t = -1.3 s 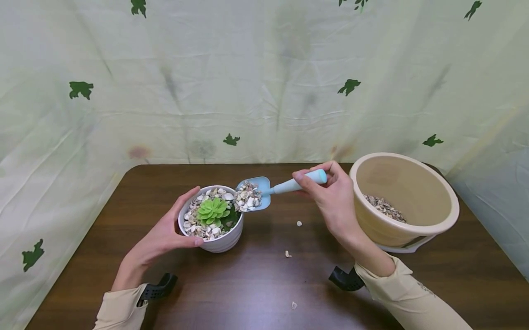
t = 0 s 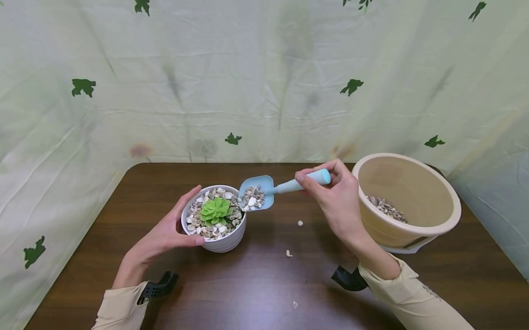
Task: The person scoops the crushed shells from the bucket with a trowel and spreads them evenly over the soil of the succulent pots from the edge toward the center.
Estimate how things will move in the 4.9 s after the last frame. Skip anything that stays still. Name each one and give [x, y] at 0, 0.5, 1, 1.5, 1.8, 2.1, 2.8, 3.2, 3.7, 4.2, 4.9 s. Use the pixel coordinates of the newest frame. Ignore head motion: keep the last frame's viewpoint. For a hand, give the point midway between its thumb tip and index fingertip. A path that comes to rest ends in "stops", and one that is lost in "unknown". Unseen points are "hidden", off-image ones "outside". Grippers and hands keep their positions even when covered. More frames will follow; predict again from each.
light blue trowel: [282, 188] [283, 188] [283, 189] [283, 188] [281, 189] [280, 189] [278, 191] [276, 190] [277, 190] [277, 187] [270, 184]
right hand: [298, 175] [298, 176] [297, 177] [294, 178] [292, 178] [290, 178] [286, 182] stops

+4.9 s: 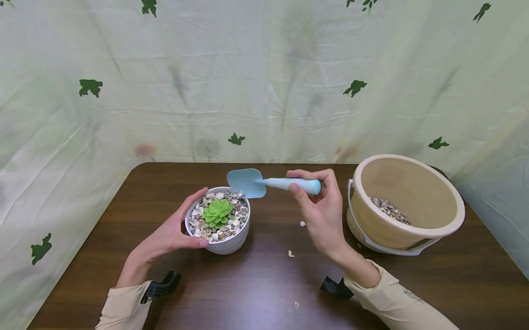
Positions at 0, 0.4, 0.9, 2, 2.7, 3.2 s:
light blue trowel: [273, 183] [271, 180] [285, 177] [441, 141] [411, 185] [401, 193]
right hand: [290, 183] [290, 182] [314, 170] [491, 118] [414, 153] [395, 164]

